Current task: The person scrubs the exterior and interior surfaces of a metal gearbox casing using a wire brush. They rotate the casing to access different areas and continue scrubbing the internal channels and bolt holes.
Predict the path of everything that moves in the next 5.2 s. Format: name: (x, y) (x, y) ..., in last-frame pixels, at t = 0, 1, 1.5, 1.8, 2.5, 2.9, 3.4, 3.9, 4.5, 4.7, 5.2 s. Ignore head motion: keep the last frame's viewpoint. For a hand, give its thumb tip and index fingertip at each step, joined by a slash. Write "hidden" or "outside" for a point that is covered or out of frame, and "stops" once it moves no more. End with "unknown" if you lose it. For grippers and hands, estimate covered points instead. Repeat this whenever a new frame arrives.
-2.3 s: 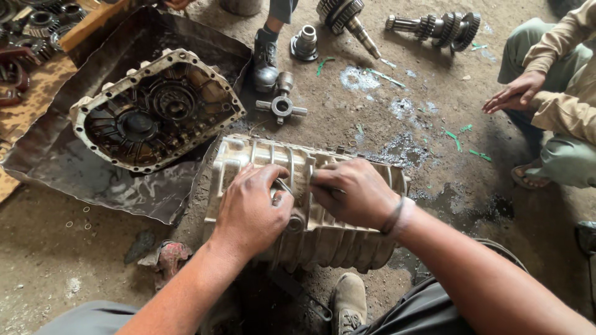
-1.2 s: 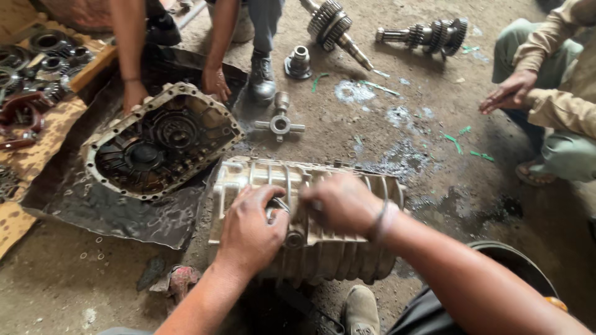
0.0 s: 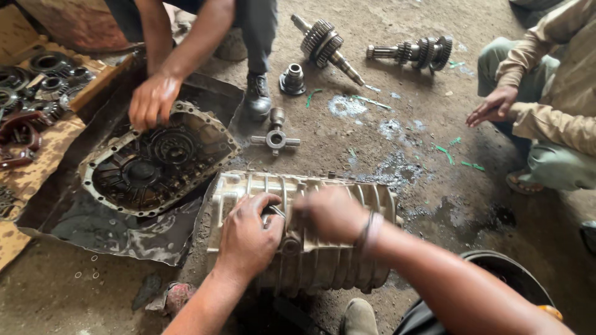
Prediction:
thin metal scraper blade: (300, 212) (305, 206) (295, 248) (300, 237) (294, 246) (288, 240) (298, 204) (304, 196) (299, 201) (291, 206) (304, 186)
right hand: (304, 220)/(300, 216) (304, 222)/(311, 221) (299, 245)/(302, 236) (299, 233)/(307, 229) (301, 247)/(297, 237) (300, 238)/(305, 234) (296, 218)/(305, 217) (294, 211)/(305, 213) (291, 209)/(298, 212) (289, 207)/(299, 214) (292, 200)/(301, 207)

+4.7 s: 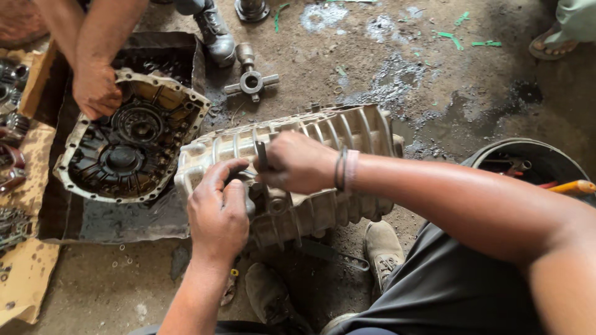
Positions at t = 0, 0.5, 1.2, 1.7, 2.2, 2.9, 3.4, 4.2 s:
ribbed metal gearbox casing: (289, 177) (289, 177) (289, 177) (289, 177) (289, 177) (276, 157) (266, 143) (289, 154)
thin metal scraper blade: (263, 162) (270, 134) (264, 177) (266, 172) (270, 188) (389, 86) (380, 100) (365, 72)
left hand: (233, 180)/(242, 160) (231, 182)/(240, 164) (229, 179)/(237, 160) (229, 172)/(236, 168) (224, 165)/(232, 173) (226, 153)/(192, 130) (160, 156)/(167, 161) (247, 210)/(273, 222)
right hand: (259, 164)/(275, 167) (260, 156)/(276, 159) (269, 178)/(284, 176) (262, 174)/(274, 170) (261, 192)/(256, 191) (376, 85)/(376, 88) (369, 90)/(367, 101) (348, 68)/(344, 72)

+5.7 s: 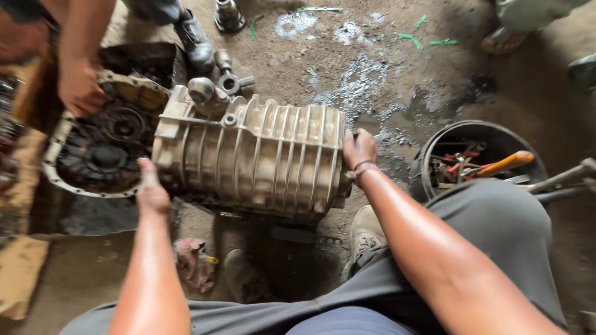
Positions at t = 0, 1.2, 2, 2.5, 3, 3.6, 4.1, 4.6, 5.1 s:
ribbed metal gearbox casing: (250, 156) (261, 190) (256, 179) (260, 176) (244, 129) (252, 136) (260, 145) (276, 140) (274, 139)
thin metal scraper blade: (355, 135) (351, 119) hidden hidden (360, 123) hidden hidden hidden hidden
left hand: (143, 157)/(158, 165) (167, 159)/(179, 181) (168, 186)/(183, 204) (170, 175)/(179, 191) (158, 173)/(166, 188) (169, 166)/(175, 184) (177, 190)/(188, 199) (230, 179)/(240, 191) (251, 184)/(260, 191)
right hand: (346, 129)/(351, 136) (335, 121)/(339, 128) (338, 113)/(333, 121) (341, 109)/(336, 120) (351, 117)/(357, 125) (332, 137)/(336, 148) (342, 122)/(344, 129) (348, 108)/(354, 114) (350, 112)/(369, 117)

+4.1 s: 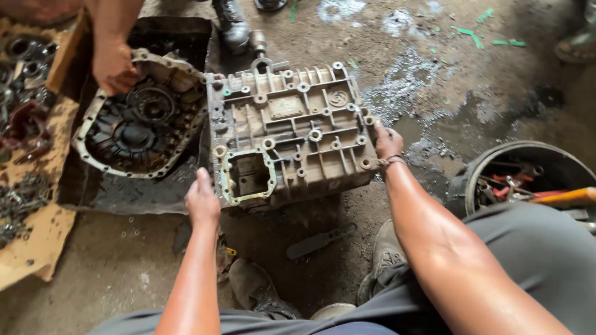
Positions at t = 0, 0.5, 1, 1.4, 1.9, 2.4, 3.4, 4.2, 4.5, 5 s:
ribbed metal gearbox casing: (289, 135) (307, 133) (304, 131) (290, 155) (286, 152) (273, 152) stops
flat-handled wire brush: (320, 241) (320, 241) (320, 241) (320, 241) (320, 241) (320, 241) (323, 236) (308, 230) (302, 156) (269, 118)
thin metal scraper blade: hidden hidden hidden (391, 111) (390, 115) (271, 159) (157, 163) (176, 131) (169, 127) (166, 142)
left hand: (201, 169)/(210, 179) (257, 167)/(264, 180) (277, 175)/(284, 184) (236, 188)/(231, 203) (230, 178)/(225, 195) (285, 158)/(281, 139) (160, 144)/(171, 148) (189, 125)/(190, 125) (184, 124)/(185, 121) (181, 136)/(180, 134)
right hand: (377, 122)/(378, 130) (387, 108)/(391, 116) (388, 114)/(407, 122) (376, 110)/(387, 118) (378, 112)/(386, 113) (262, 174)/(271, 184) (332, 233)/(336, 233) (335, 230)/(330, 212) (330, 157)/(323, 143) (287, 125)/(300, 116)

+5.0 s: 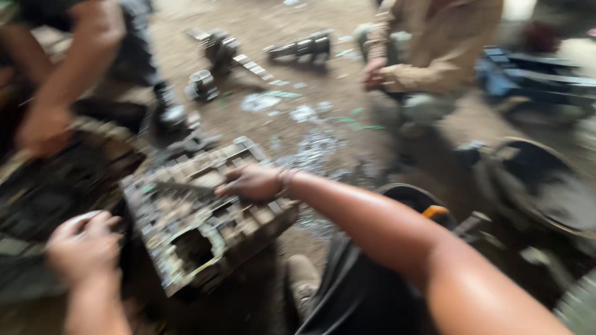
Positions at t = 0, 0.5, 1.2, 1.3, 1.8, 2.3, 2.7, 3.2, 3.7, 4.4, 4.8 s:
flat-handled wire brush: (200, 191) (204, 242) (196, 242) (175, 234) (176, 236) (182, 215) (161, 217) (125, 204) (127, 200) (133, 199) (157, 220)
thin metal scraper blade: (84, 221) (95, 298) (87, 289) (91, 287) (114, 275) (117, 275) (126, 269) (131, 269) (133, 267) stops
left hand: (103, 214)/(102, 213) (99, 289)/(111, 295) (85, 279)/(97, 284) (89, 279)/(99, 285) (115, 267)/(125, 270) (118, 268)/(128, 274) (128, 259)/(137, 264) (129, 263)/(136, 270) (134, 262)/(137, 269) (134, 263)/(142, 270) (133, 262)/(143, 269)
right hand: (219, 193)/(228, 187) (226, 249)/(212, 224) (212, 248)/(197, 234) (185, 237)/(179, 229) (191, 235)/(181, 226) (199, 230)/(191, 218) (173, 226)/(167, 213) (136, 213)/(131, 205) (136, 213)/(140, 209) (147, 211)/(148, 209) (171, 235)/(164, 218)

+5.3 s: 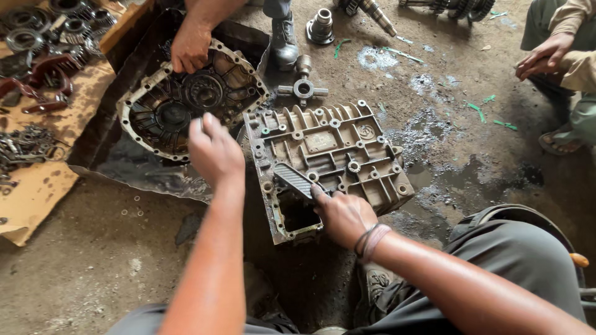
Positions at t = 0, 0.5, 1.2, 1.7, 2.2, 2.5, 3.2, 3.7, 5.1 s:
flat-handled wire brush: (305, 187) (301, 188) (283, 168) (277, 167) (276, 160) (275, 155) (283, 176) (280, 176) (285, 176)
thin metal scraper blade: (202, 126) (194, 137) (219, 135) (225, 140) (229, 145) (234, 144) (245, 141) (246, 143) (251, 144)
left hand: (206, 113)/(219, 128) (201, 127)/(199, 140) (230, 131)/(226, 130) (234, 140)/(231, 137) (237, 145)/(233, 143) (243, 146)/(239, 137) (245, 143)/(241, 138) (242, 144)/(242, 138) (246, 147)/(246, 147)
right hand: (322, 208)/(317, 187) (321, 210)/(313, 186) (290, 213)/(293, 169) (284, 211)/(287, 186) (282, 201)/(280, 161) (286, 191)/(285, 168) (309, 214)/(294, 177) (298, 210)/(289, 179) (288, 196)/(291, 175)

